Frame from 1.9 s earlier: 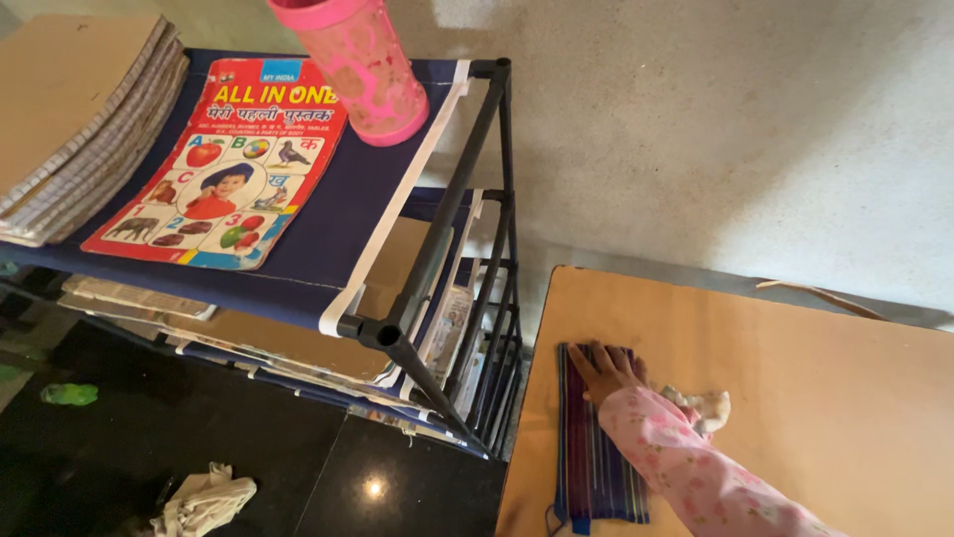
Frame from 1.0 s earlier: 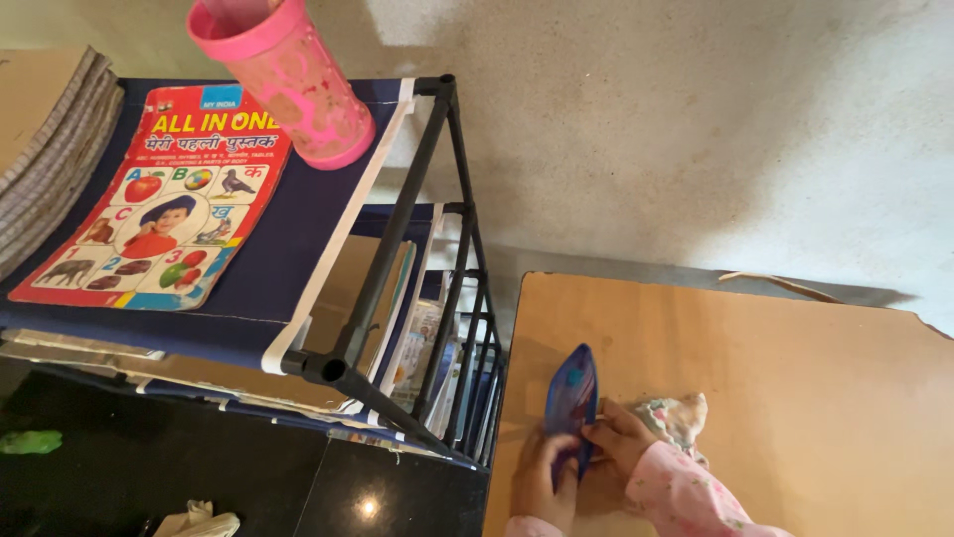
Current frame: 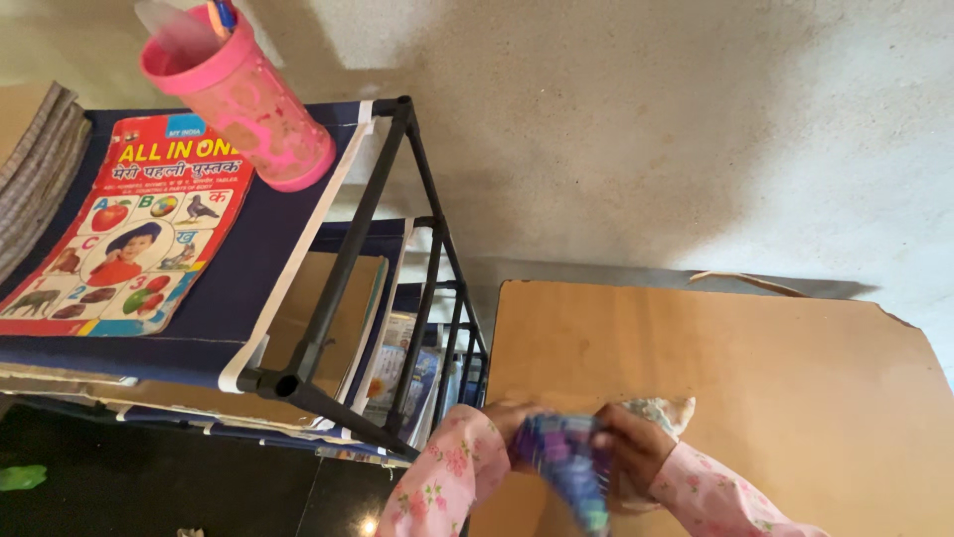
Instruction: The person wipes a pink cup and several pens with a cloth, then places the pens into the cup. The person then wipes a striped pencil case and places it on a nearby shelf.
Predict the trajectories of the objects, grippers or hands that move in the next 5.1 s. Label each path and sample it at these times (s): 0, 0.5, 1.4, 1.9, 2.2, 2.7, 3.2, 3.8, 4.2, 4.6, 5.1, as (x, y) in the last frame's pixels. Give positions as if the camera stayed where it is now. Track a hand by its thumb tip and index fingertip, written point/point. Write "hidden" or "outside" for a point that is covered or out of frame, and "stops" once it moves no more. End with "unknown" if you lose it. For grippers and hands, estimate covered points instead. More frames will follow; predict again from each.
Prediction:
striped mesh pencil case: (566, 459) (583, 418) (582, 408) (563, 392) (550, 443) (543, 421) (551, 453) (550, 462) (550, 449) (553, 466) (555, 384)
crumpled cream floral cloth: (660, 418) (660, 418) (660, 418) (660, 418) (642, 432) (520, 463) (505, 415) (509, 394) (545, 493) (555, 474) (577, 433)
left hand: (548, 409)/(551, 437) (531, 401)/(545, 405) (549, 370)/(564, 379) (518, 354)/(524, 354) (519, 413)/(487, 393) (522, 458)/(480, 415) (562, 502)/(493, 444) (513, 453)/(502, 391) (514, 426)/(517, 392) (529, 395)/(530, 363) (514, 361)/(519, 346)
right hand: (593, 435)/(589, 431) (618, 393)/(608, 402) (625, 377)/(621, 380) (627, 425)/(627, 369) (635, 451)/(631, 402) (558, 501)/(527, 482) (546, 441)/(506, 412) (547, 432)/(511, 410) (552, 524)/(534, 513) (576, 508)/(556, 497) (627, 453)/(599, 436)

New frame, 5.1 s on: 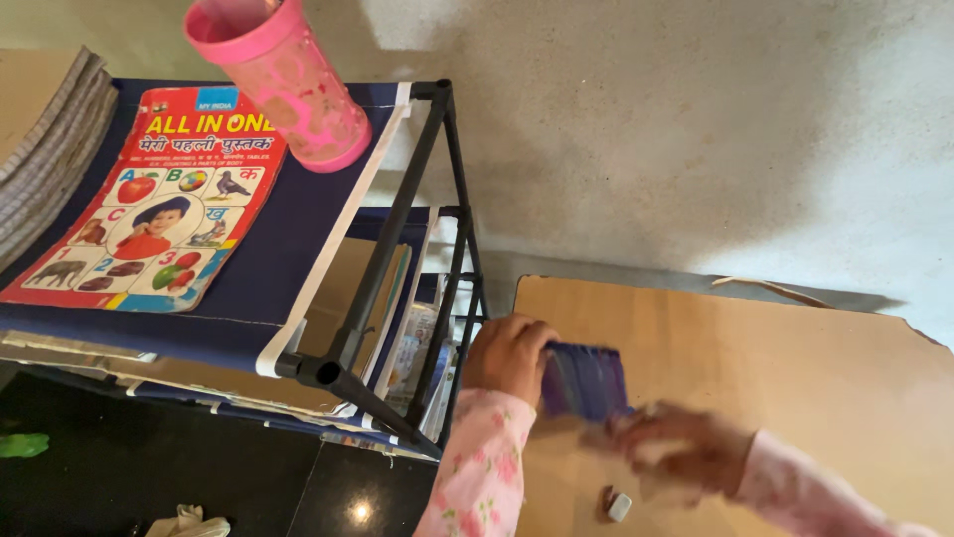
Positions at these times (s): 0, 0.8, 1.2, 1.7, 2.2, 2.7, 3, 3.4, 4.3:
striped mesh pencil case: (581, 383) (554, 421) (546, 439) (555, 439) (544, 433) (581, 445) (577, 424) (565, 435) (542, 424)
crumpled cream floral cloth: (614, 436) (494, 501) (533, 386) (663, 361) (689, 369) stops
small blue sharpener: (612, 417) (612, 417) (612, 417) (612, 417) (627, 417) (581, 425) (572, 424) (577, 447) hidden
left hand: (540, 358)/(546, 343) (516, 510)/(524, 495) (510, 509)/(518, 498) (529, 473)/(514, 435) (517, 453)/(505, 438) (553, 473)/(551, 440) (565, 462)/(559, 450) (530, 467)/(532, 424) (562, 478)/(532, 418)
right hand: (652, 458)/(624, 440) (530, 526)/(508, 520) (568, 414)/(521, 380) (673, 395)/(665, 352) (637, 426)/(618, 402) (588, 435)/(581, 407) (578, 432)/(572, 398) (581, 449)/(567, 415) (629, 512)/(613, 487)

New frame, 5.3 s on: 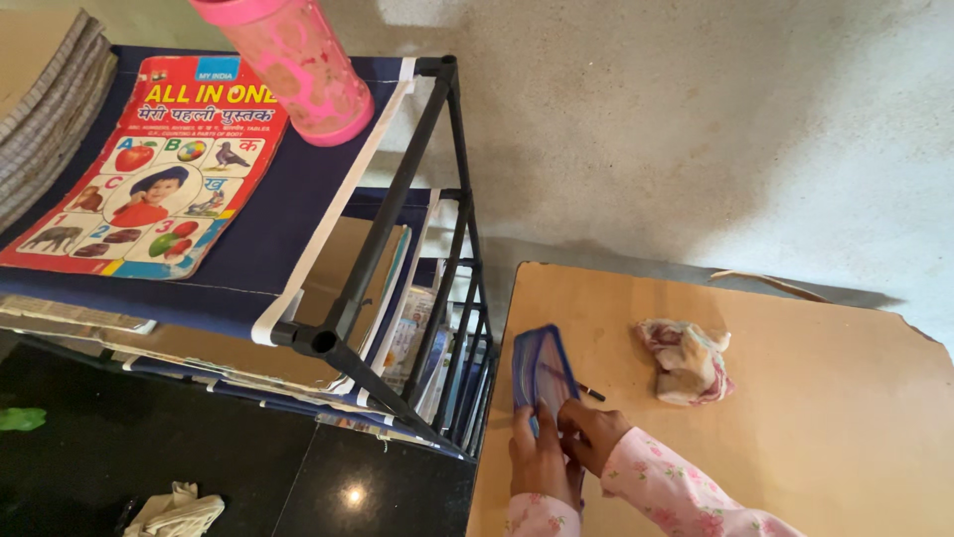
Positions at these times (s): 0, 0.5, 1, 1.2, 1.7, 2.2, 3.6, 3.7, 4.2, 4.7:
striped mesh pencil case: (543, 395) (546, 398) (535, 386) (538, 391) (539, 397) (518, 406) stops
crumpled cream floral cloth: (684, 361) (682, 341) (638, 354) (596, 367) (653, 413) (634, 424) (607, 415) (611, 418) (587, 437) (600, 439)
short red pencil: (577, 385) (577, 385) (577, 385) (583, 362) (642, 332) (570, 404) (590, 503) (595, 504) (574, 486) hidden
left hand: (568, 464)/(540, 398) (584, 452)/(548, 401) (584, 448)/(548, 398) (585, 451)/(550, 402) (606, 436)/(585, 397) (567, 413)/(567, 399) (591, 446)/(573, 425) (586, 446)/(566, 424) (565, 420)/(550, 391) (590, 435)/(573, 387)
right hand: (568, 437)/(567, 421) (659, 378)/(653, 338) (645, 373)/(618, 356) (594, 404)/(585, 370) (639, 388)/(638, 389) (627, 418)/(621, 385) (609, 407)/(590, 391) (604, 414)/(588, 399) (583, 417)/(567, 423) (596, 409)/(579, 428)

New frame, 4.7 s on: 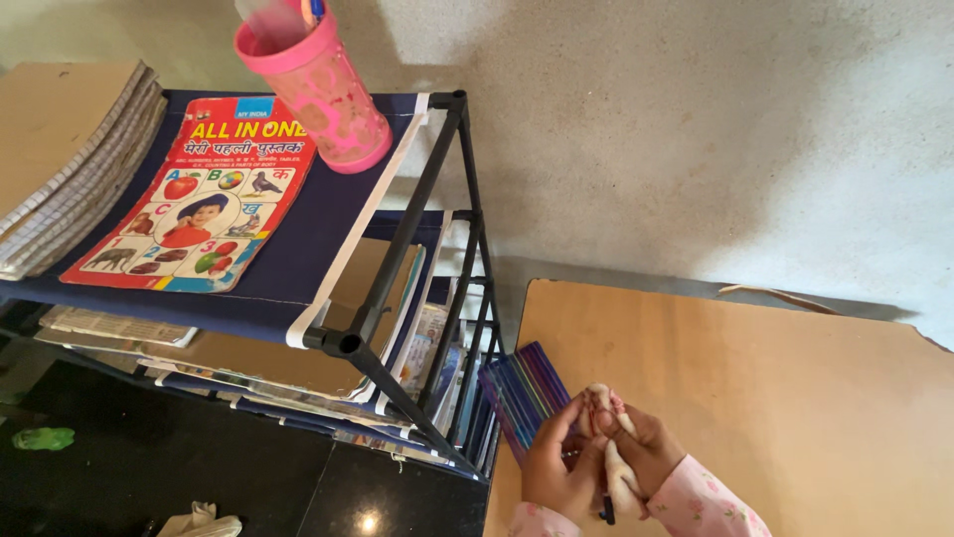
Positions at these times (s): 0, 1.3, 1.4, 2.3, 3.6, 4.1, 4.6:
crumpled cream floral cloth: (611, 443) (583, 451) (581, 451) (607, 459) (590, 461) (603, 427) (612, 403)
short red pencil: hidden (552, 409) (550, 411) (568, 411) (575, 432) (584, 442) (594, 443)
left hand: (602, 440)/(583, 393) (563, 419)/(557, 409) (559, 420)/(553, 409) (568, 411)/(567, 402) (568, 427)/(579, 415) (572, 433)/(585, 419) (582, 441)/(591, 420)
right hand: (607, 415)/(591, 435) (584, 435)/(574, 405) (580, 443)/(573, 406) (596, 419)/(590, 439) (596, 441)/(575, 415) (605, 408)/(588, 381) (617, 395)/(607, 372)

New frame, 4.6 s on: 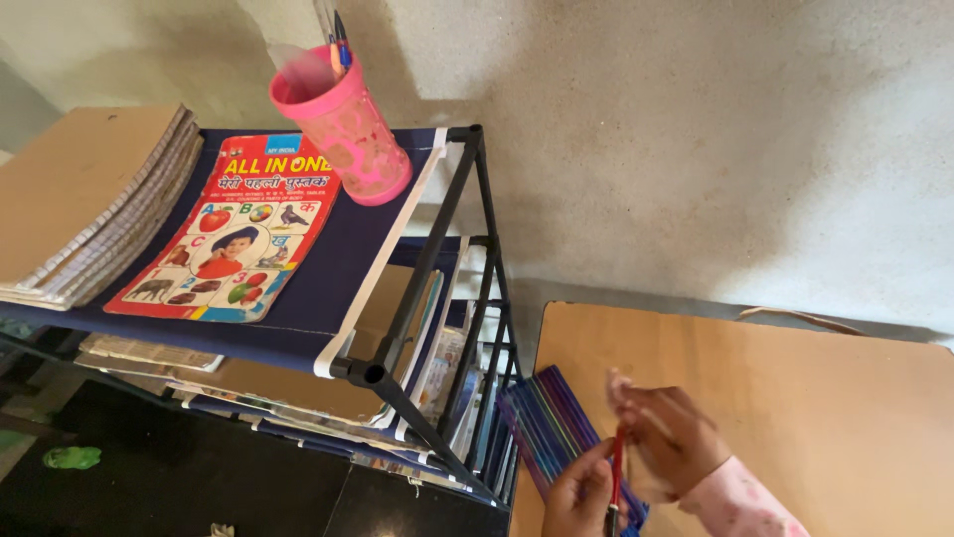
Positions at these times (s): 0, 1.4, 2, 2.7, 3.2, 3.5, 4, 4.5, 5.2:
crumpled cream floral cloth: (634, 430) (643, 491) (641, 499) (634, 508) (639, 512) (637, 518) (638, 517) (637, 519) (628, 517)
short red pencil: (616, 470) (587, 436) (586, 438) (582, 434) (603, 446) (612, 443) (602, 436) (597, 444) (574, 433)
left hand: (604, 468)/(613, 446) (568, 418)/(573, 410) (559, 422)/(570, 414) (572, 425)/(568, 411) (592, 432)/(596, 426) (603, 437)/(611, 431) (599, 438)/(605, 430) (577, 433)/(584, 429) (576, 434)/(578, 416)
right hand: (639, 422)/(629, 397) (621, 476)/(619, 446) (619, 472)/(613, 446) (625, 478)/(616, 452) (621, 463)/(610, 465) (623, 462)/(608, 459) (624, 462)/(609, 465) (622, 456)/(607, 460) (604, 467)/(601, 446)

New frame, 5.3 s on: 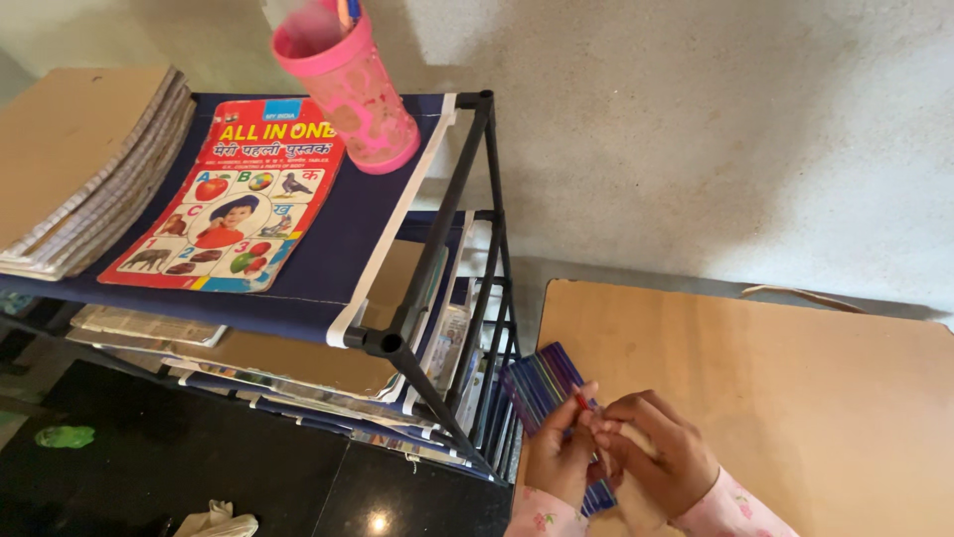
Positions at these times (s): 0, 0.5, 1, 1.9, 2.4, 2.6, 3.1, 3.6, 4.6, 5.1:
striped mesh pencil case: (544, 388) (544, 388) (544, 388) (544, 388) (544, 388) (544, 388) (544, 388) (571, 404) (596, 397) (599, 392)
crumpled cream floral cloth: (632, 495) (633, 463) (633, 438) (621, 507) (625, 492) (697, 488) (736, 441) stops
short red pencil: (586, 412) (596, 450) (600, 446) (586, 412) (575, 434) (568, 424) (626, 419) (664, 415) (593, 436) (583, 429)
left hand: (588, 415)/(589, 389) (589, 417)/(609, 408) (588, 420)/(608, 410) (568, 404)/(581, 376) (555, 397)/(573, 369) (545, 394)/(569, 380) (614, 399)/(625, 385) (634, 465)/(619, 438) (585, 469)/(566, 410) (573, 453)/(540, 400)
right hand: (607, 437)/(606, 419) (625, 423)/(607, 399) (627, 403)/(612, 386) (599, 456)/(587, 443) (609, 478)/(601, 460) (676, 463)/(663, 435) (629, 465)/(621, 445) (665, 452)/(665, 435) (600, 447)/(606, 424) (622, 516)/(614, 475)

